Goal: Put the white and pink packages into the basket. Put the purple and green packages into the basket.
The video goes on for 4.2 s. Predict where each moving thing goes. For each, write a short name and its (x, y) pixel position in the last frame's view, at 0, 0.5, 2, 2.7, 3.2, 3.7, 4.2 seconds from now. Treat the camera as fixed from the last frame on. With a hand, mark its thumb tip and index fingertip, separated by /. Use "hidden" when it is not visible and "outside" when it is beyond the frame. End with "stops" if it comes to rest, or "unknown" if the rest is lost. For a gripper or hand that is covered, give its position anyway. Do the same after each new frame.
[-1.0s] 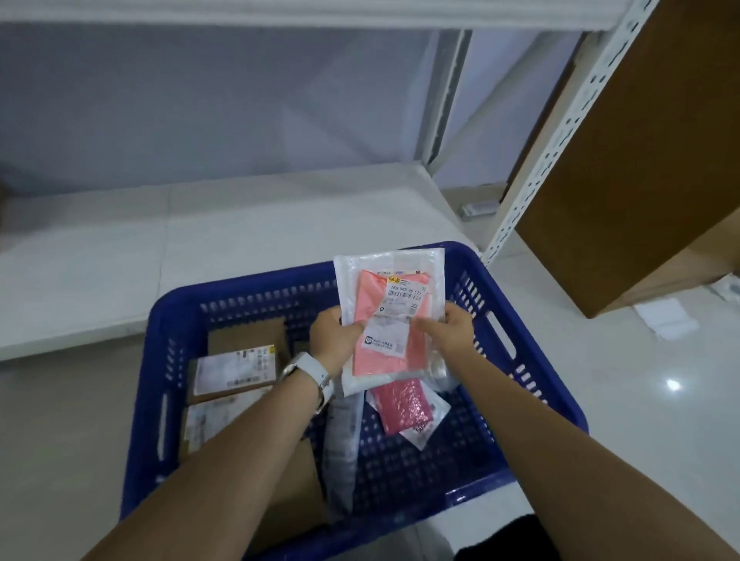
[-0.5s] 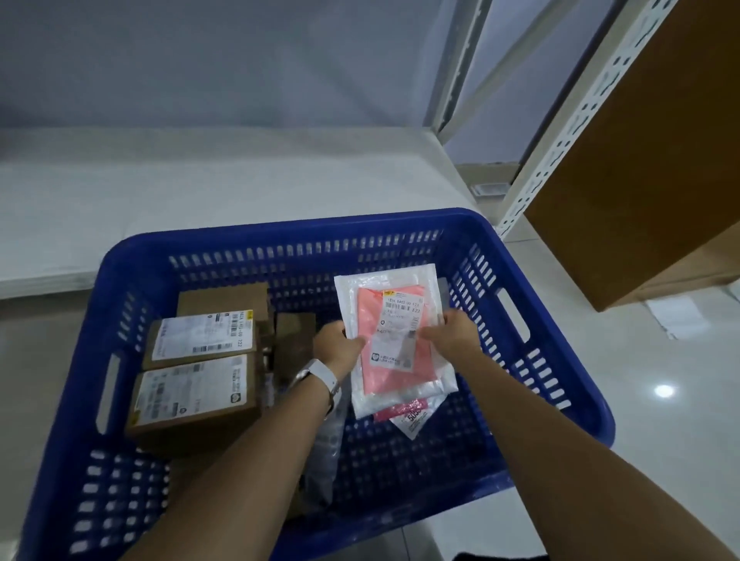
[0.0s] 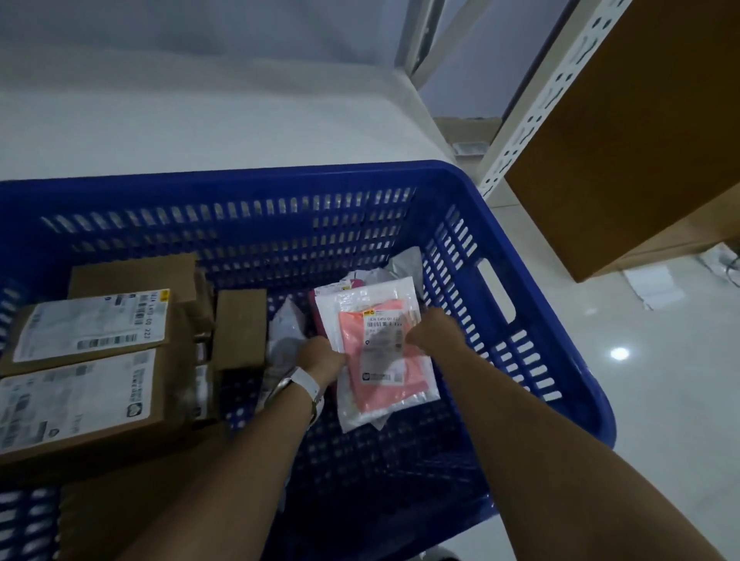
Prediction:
white and pink packages: (378, 353) (376, 365) (433, 303) stops
right hand: (414, 332)/(418, 326) (409, 343)/(411, 347) unknown

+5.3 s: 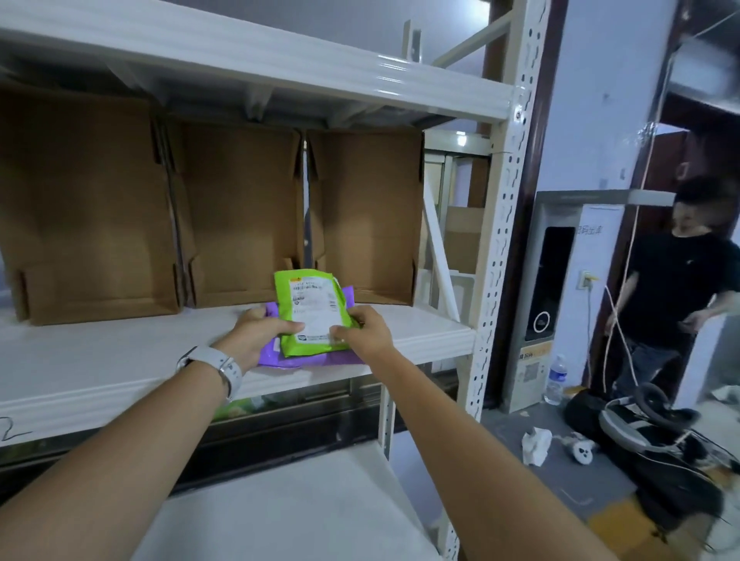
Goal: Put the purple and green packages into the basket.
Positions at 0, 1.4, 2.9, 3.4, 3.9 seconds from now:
purple package: (309, 349) (310, 527) outside outside outside
green package: (312, 312) (341, 519) outside outside outside
left hand: (304, 332)/(302, 318) (321, 543)/(320, 522) outside outside outside
right hand: (329, 331)/(347, 316) (359, 523)/(359, 514) outside outside outside

